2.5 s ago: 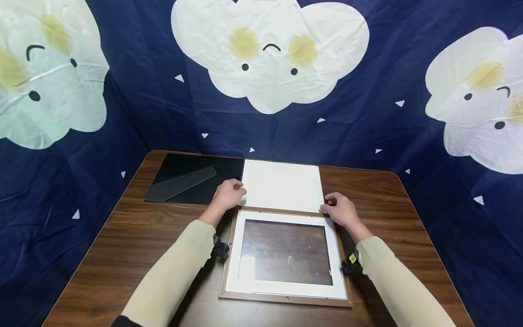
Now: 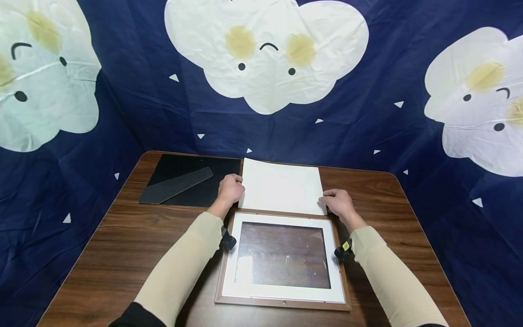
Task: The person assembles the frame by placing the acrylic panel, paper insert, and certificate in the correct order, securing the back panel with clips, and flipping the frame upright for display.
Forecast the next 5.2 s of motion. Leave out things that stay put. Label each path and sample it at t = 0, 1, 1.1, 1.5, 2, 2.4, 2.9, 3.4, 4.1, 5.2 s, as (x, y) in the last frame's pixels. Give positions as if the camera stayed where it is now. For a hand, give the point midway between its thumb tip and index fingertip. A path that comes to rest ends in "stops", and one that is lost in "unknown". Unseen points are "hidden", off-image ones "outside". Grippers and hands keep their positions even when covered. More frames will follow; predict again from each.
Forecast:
white paper sheet: (281, 187) (282, 187) (282, 187) (283, 187) (284, 184) (287, 185) (287, 193) (285, 205) (281, 219) (285, 241)
left hand: (234, 182) (234, 180) (234, 179) (234, 177) (232, 176) (234, 176) (233, 187) (228, 203) (223, 219) (227, 234)
right hand: (316, 197) (315, 194) (315, 194) (317, 191) (320, 191) (324, 192) (327, 203) (328, 215) (325, 231) (327, 247)

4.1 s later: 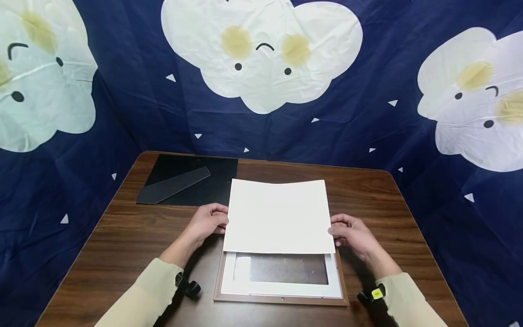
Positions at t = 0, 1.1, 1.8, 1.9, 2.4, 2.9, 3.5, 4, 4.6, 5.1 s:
white paper sheet: (279, 217) (283, 239) (285, 242) (286, 243) (282, 250) (282, 251) (283, 252) (283, 251) (285, 248) (288, 244)
wooden picture frame: (280, 259) (280, 259) (280, 259) (280, 259) (280, 259) (280, 259) (280, 259) (282, 253) (284, 250) (289, 246)
left hand: (221, 217) (225, 232) (224, 237) (224, 237) (222, 246) (221, 247) (219, 241) (219, 237) (223, 233) (228, 230)
right hand: (322, 228) (325, 244) (329, 247) (330, 248) (328, 255) (328, 256) (327, 256) (327, 248) (330, 243) (335, 239)

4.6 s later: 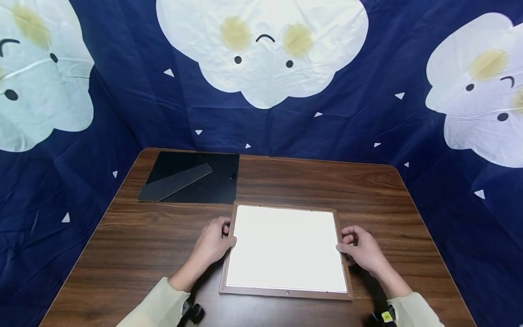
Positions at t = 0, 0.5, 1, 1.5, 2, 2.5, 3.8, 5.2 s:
left hand: (224, 231) (230, 228) (226, 221) (208, 208) (196, 196) (178, 189) (149, 183) unknown
right hand: (334, 241) (338, 237) (335, 229) (314, 210) (289, 194) (266, 191) (229, 186) (225, 185)

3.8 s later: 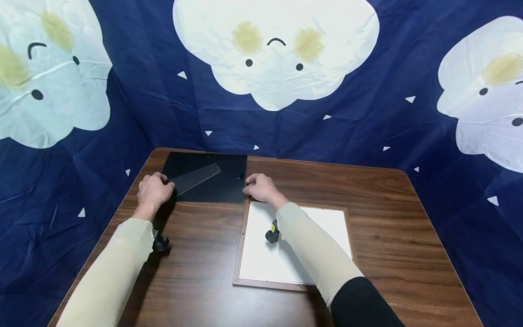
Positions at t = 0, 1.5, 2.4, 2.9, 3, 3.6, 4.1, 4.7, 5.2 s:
black back panel with stand: (201, 177) (200, 177) (204, 178) (208, 178) (211, 178) (217, 179) (224, 184) (237, 188) (250, 196)
right hand: (237, 186) (233, 185) (241, 186) (247, 187) (249, 187) (258, 192) (267, 198) (280, 202) (294, 206)

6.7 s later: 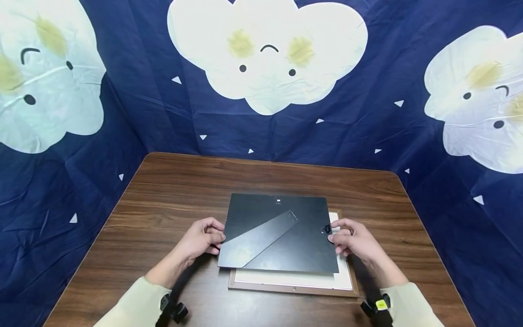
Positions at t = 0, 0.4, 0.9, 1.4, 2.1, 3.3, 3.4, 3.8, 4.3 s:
black back panel with stand: (279, 233) (286, 239) (292, 242) (293, 246) (293, 247) (286, 231) (285, 230) (283, 221) (283, 218)
wooden picture frame: (292, 248) (292, 248) (292, 248) (292, 248) (293, 247) (286, 231) (285, 230) (283, 221) (283, 218)
left hand: (217, 236) (224, 240) (232, 243) (232, 245) (234, 237) (228, 223) (227, 221) (227, 213) (227, 209)
right hand: (324, 234) (333, 240) (338, 243) (340, 244) (338, 246) (331, 228) (331, 226) (328, 220) (328, 221)

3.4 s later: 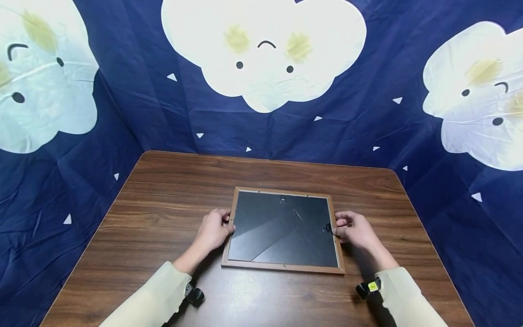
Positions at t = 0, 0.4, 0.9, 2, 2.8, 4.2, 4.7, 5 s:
black back panel with stand: (284, 229) (281, 220) (281, 217) (281, 217) (280, 217) (281, 218) (282, 219) (281, 224)
wooden picture frame: (284, 229) (281, 220) (281, 217) (281, 217) (280, 218) (281, 218) (282, 219) (281, 224)
left hand: (225, 220) (224, 212) (225, 208) (222, 213) (222, 214) (222, 213) (223, 208) (223, 206)
right hand: (329, 225) (327, 219) (326, 220) (327, 226) (326, 227) (304, 185) (307, 189) (311, 196)

